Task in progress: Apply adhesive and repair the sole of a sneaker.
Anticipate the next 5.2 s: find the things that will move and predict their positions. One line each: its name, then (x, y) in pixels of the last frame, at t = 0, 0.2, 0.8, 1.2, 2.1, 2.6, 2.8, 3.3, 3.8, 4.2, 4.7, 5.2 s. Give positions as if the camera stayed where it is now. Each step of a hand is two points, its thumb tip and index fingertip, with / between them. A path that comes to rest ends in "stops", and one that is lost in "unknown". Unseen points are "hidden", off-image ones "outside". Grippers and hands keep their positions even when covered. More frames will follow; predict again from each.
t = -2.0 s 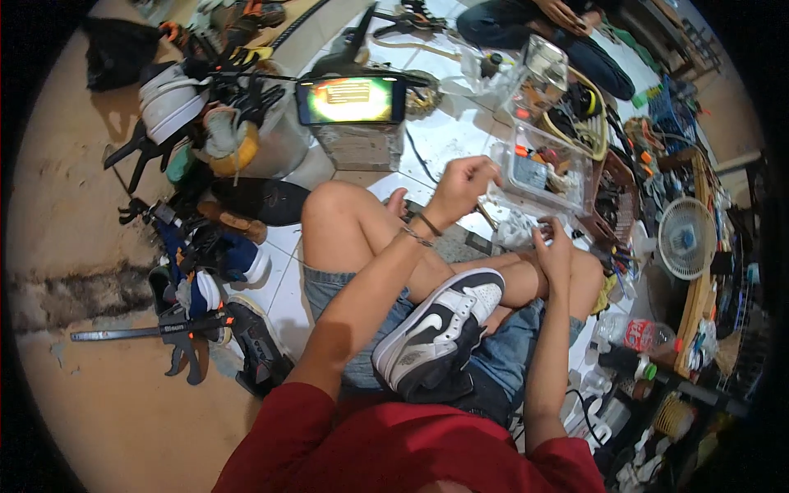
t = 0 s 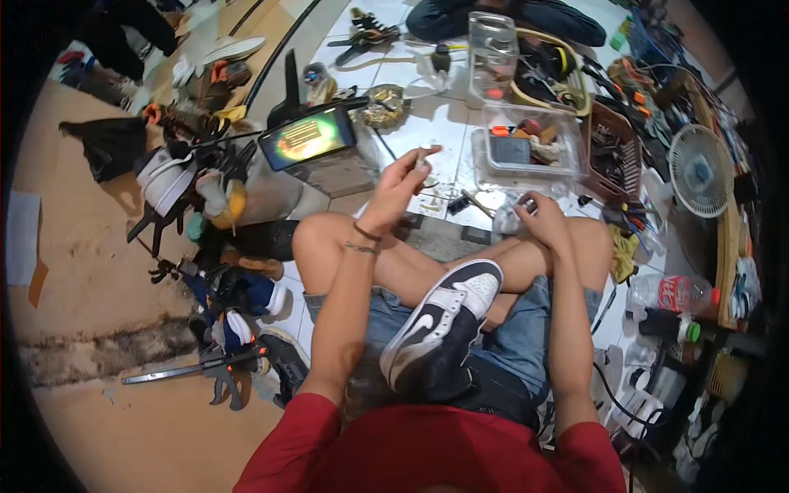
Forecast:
small white tube: (419, 161) (432, 163) hidden hidden hidden hidden hidden (441, 175) (442, 176) (438, 164) (436, 145) (438, 145)
left hand: (430, 166)/(440, 154) (431, 172)/(431, 159) (436, 152)/(430, 147) (437, 165)/(428, 160) (445, 165)/(436, 161) (443, 163)/(434, 159) (439, 164)/(435, 158) (440, 170)/(434, 170) (439, 171)/(430, 173) (430, 160)/(427, 160) (445, 150)/(437, 154) (446, 149)/(437, 154)
right hand: (518, 208)/(524, 203) (520, 211)/(524, 207) (511, 207)/(513, 206) (493, 209)/(496, 203) (460, 190)/(451, 177) (462, 188)/(455, 170) (460, 191)/(452, 175) (465, 191)/(454, 171) (463, 191)/(452, 173) (478, 203)/(478, 188) (483, 207)/(480, 198) (475, 214)/(472, 205)

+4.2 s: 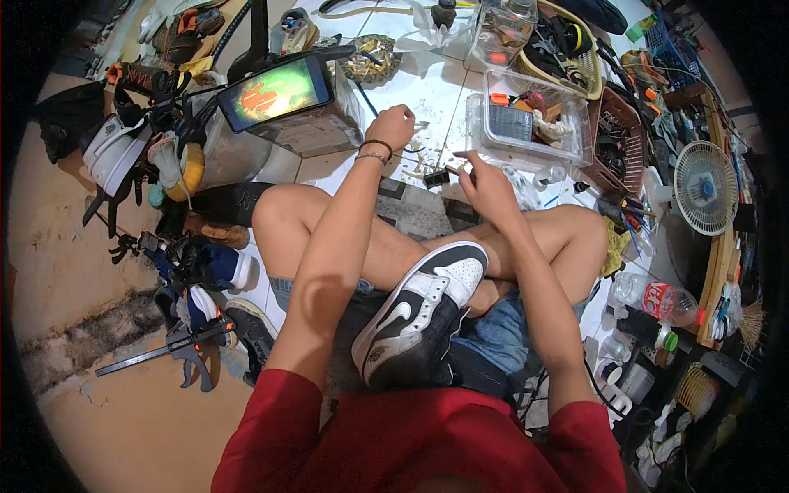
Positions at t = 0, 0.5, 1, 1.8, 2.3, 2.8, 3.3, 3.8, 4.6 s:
small white tube: (419, 124) (418, 104) (421, 104) (423, 105) (417, 117) (423, 118) (421, 126) (429, 125) hidden
left hand: (411, 120)/(407, 120) (429, 110)/(419, 114) (430, 110)/(419, 113) (433, 102)/(431, 104) (411, 123)/(415, 112) (418, 117)/(424, 113) (419, 126)/(423, 121) (424, 128)/(428, 122) (423, 134)/(428, 129)
right hand: (463, 173)/(463, 156) (468, 178)/(465, 167) (459, 185)/(455, 174) (452, 188)/(450, 179) (449, 193)/(447, 183) (445, 192)/(444, 182) stops

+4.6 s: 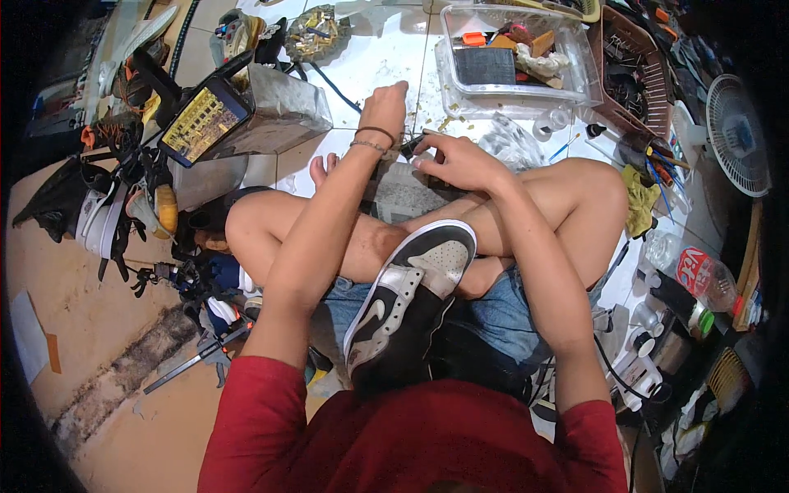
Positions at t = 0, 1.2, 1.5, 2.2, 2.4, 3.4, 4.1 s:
small white tube: hidden (380, 105) (367, 132) (420, 130) (431, 130) stops
left hand: (395, 98)/(402, 91) (375, 106)/(389, 90) (381, 131)/(380, 121) (401, 104)/(399, 116) (428, 114)/(422, 126) (433, 137)/(428, 145) (429, 135)/(422, 135)
right hand: (419, 166)/(420, 154) (417, 152)/(421, 145) (427, 145)/(427, 142) (437, 123)/(440, 122) (450, 127)/(446, 128) (437, 126)/(443, 134) (441, 123)/(445, 135)

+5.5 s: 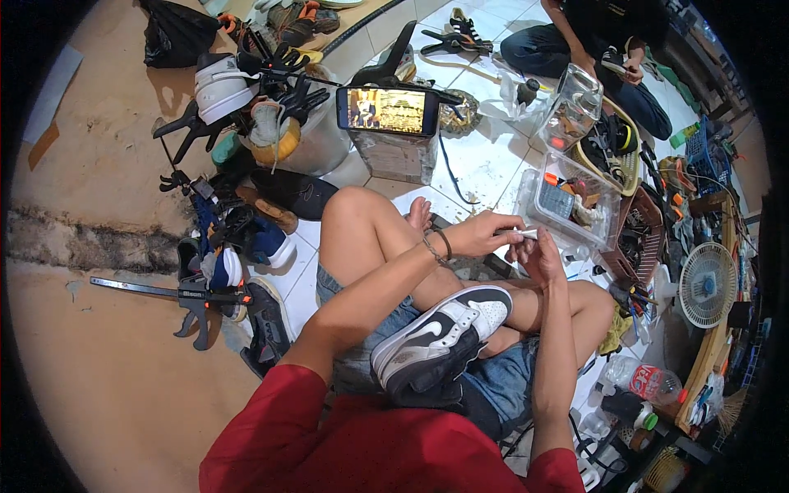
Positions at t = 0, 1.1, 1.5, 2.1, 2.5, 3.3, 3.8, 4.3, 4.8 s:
small white tube: (525, 233) (527, 228) (529, 228) (512, 221) (525, 228) (523, 235) (524, 238) (524, 234) (513, 220)
left hand: (521, 237)/(520, 237) (519, 232)/(519, 231) (518, 228)/(515, 231) (516, 228)/(514, 232) (519, 231)/(521, 235) (516, 235)/(518, 239) (516, 237)/(516, 242) (514, 235)/(512, 235) (508, 222)/(503, 224)
right hand: (543, 226)/(527, 245) (540, 222)/(533, 231) (535, 219)/(530, 231) (531, 217)/(524, 226) (545, 222)/(525, 228) (540, 236)/(526, 240) (541, 237)/(529, 243) (543, 234)/(534, 244) (564, 230)/(553, 236)

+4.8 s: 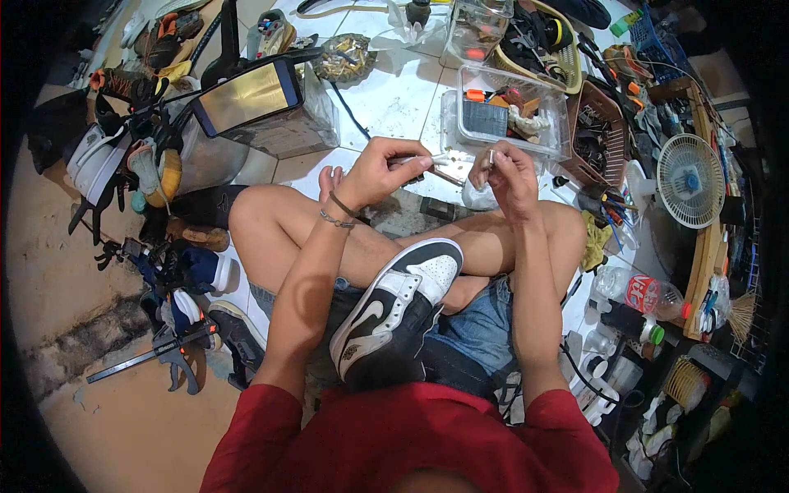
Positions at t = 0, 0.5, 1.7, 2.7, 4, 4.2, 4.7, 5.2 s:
small white tube: (433, 160) (434, 163) (438, 152) hidden (452, 188) (461, 198) (447, 242) (414, 299)
left hand: (426, 164)/(424, 166) (425, 166)/(427, 168) (432, 159)/(435, 164) (452, 212)/(446, 207) (438, 191)/(435, 182) (444, 199)/(447, 197) (435, 233)/(438, 242) (401, 302)/(414, 309)
right hand: (499, 155)/(488, 164) (483, 168)/(473, 168) (466, 173)/(469, 163) (464, 144)/(457, 140) (464, 191)/(467, 190) (469, 199)/(470, 197) (467, 251)/(461, 246) (434, 317)/(432, 297)

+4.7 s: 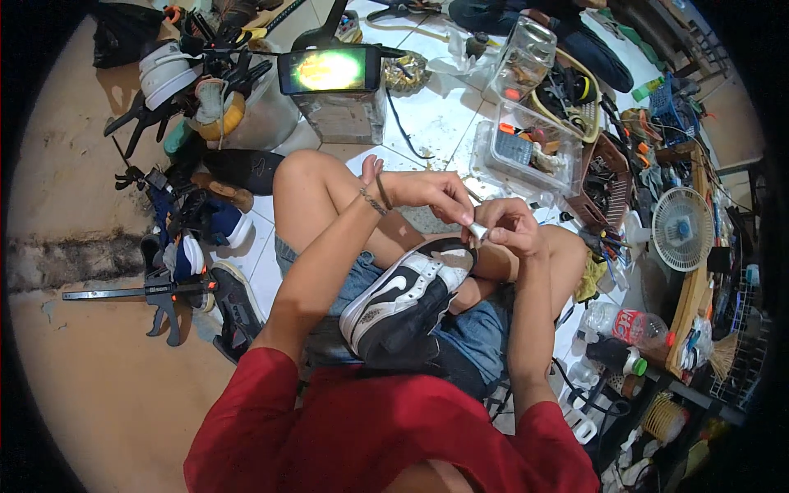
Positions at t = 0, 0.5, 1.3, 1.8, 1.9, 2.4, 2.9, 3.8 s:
small white tube: (476, 229) (447, 265) (221, 248) (277, 208) (291, 198) (378, 148) (469, 135) hidden
thin wooden-handled brush: (473, 195) (473, 195) (473, 195) (473, 195) (473, 195) (473, 195) (466, 191) (499, 176)
left hand: (468, 219)/(465, 232) (436, 265)/(441, 280) (218, 232)/(227, 217) (271, 243)/(271, 230) (264, 246)/(265, 232) (384, 153)/(385, 117) (477, 147)/(493, 122) (479, 67)/(466, 46)
right hand: (493, 237)/(488, 235) (464, 281)/(463, 265) (597, 292)/(584, 307) (525, 316)/(522, 353) (529, 307)/(527, 346) (508, 223)/(511, 232) (475, 202)/(482, 196) (480, 162)/(466, 178)

